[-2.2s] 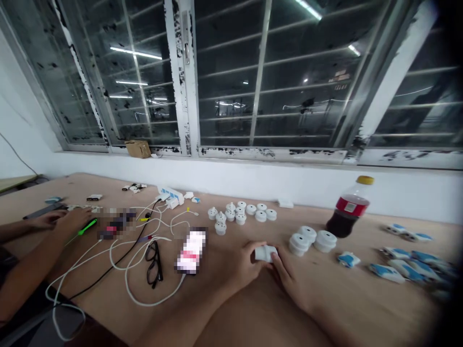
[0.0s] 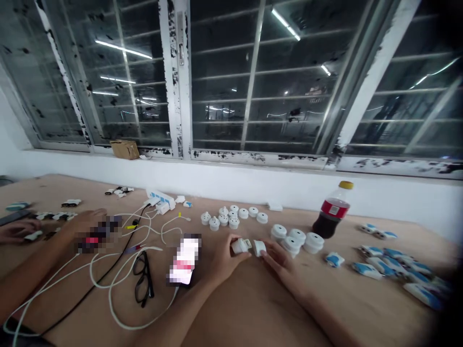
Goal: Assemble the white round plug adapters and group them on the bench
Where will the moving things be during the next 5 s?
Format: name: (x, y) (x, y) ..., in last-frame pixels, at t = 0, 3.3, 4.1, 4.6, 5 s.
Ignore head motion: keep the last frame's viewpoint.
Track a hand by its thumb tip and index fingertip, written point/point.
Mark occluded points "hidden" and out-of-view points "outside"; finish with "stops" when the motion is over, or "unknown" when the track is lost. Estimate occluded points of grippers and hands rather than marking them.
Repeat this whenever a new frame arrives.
white round adapter cap: (259, 248) (274, 263) (279, 243) (277, 218) (277, 218)
white round plug base: (241, 246) (251, 261) hidden hidden hidden
left hand: (249, 255)/(242, 240) (249, 268)/(253, 257) (243, 260)/(251, 256) (236, 238)/(235, 225) (240, 231)/(235, 218)
right hand: (262, 250)/(257, 244) (252, 262)/(256, 262) (269, 250)/(262, 239) (256, 236)/(253, 223) (259, 227)/(261, 215)

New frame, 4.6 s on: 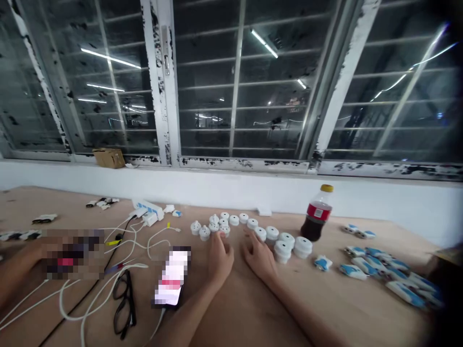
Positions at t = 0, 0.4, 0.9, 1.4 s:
white round adapter cap: (252, 224) (252, 223) (251, 227) (255, 259)
white round plug base: (225, 229) (227, 232) (234, 240) (237, 252)
left hand: (226, 248)/(226, 234) (231, 239)/(225, 226) (238, 244)/(231, 236) (242, 256)/(239, 241)
right hand: (247, 244)/(243, 230) (249, 234)/(251, 221) (250, 233)/(246, 225) (256, 260)/(255, 254)

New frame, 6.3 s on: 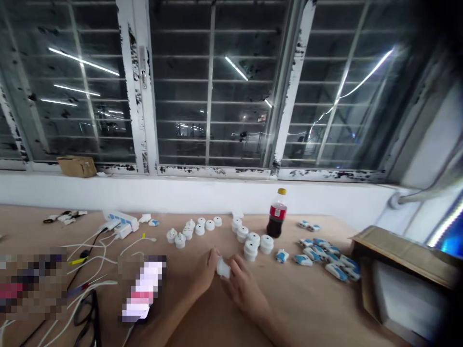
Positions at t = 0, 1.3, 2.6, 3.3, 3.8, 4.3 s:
white round adapter cap: (224, 270) (232, 279) (239, 239) stops
white round adapter cap: (210, 225) (210, 225) (206, 224) (211, 234) (223, 254) (223, 258)
white round plug base: (180, 240) (180, 240) (180, 238) (197, 246) (208, 248) (213, 258)
left hand: (217, 250)/(219, 263) (232, 279)/(231, 274) (188, 245)/(184, 232) (201, 250)/(199, 238) (215, 253)/(209, 244) (221, 267)/(219, 250)

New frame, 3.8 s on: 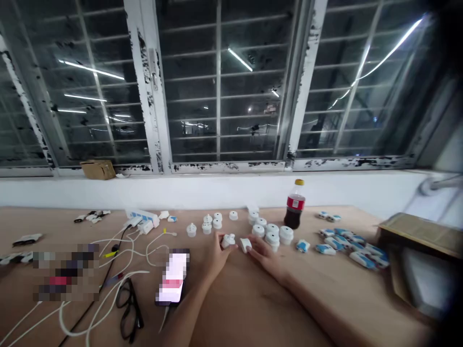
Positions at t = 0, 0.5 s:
white round plug base: (229, 241) (235, 249)
left hand: (235, 246)/(228, 237) (242, 258)/(239, 242)

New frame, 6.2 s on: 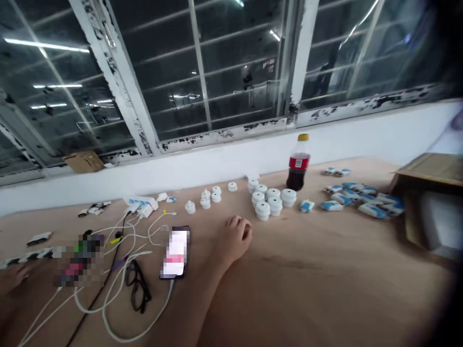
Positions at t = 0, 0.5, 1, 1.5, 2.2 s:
white round adapter cap: (232, 186) (232, 186) (232, 186) (228, 201) (238, 211)
white round plug base: (205, 202) (205, 202) (205, 202) (209, 203) (226, 213)

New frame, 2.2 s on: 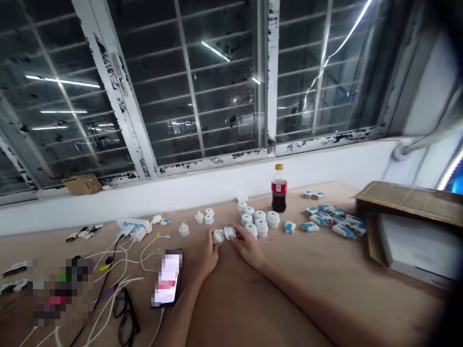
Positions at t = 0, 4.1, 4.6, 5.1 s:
white round adapter cap: (229, 232) (230, 242) (240, 248) hidden
white round plug base: (218, 235) (223, 244) (231, 251) hidden
left hand: (218, 242)/(218, 231) (225, 248)/(227, 236) (238, 257)/(236, 244) (238, 257)/(241, 249)
right hand: (231, 236)/(226, 227) (231, 239)/(233, 248) (235, 250)/(238, 250) unknown

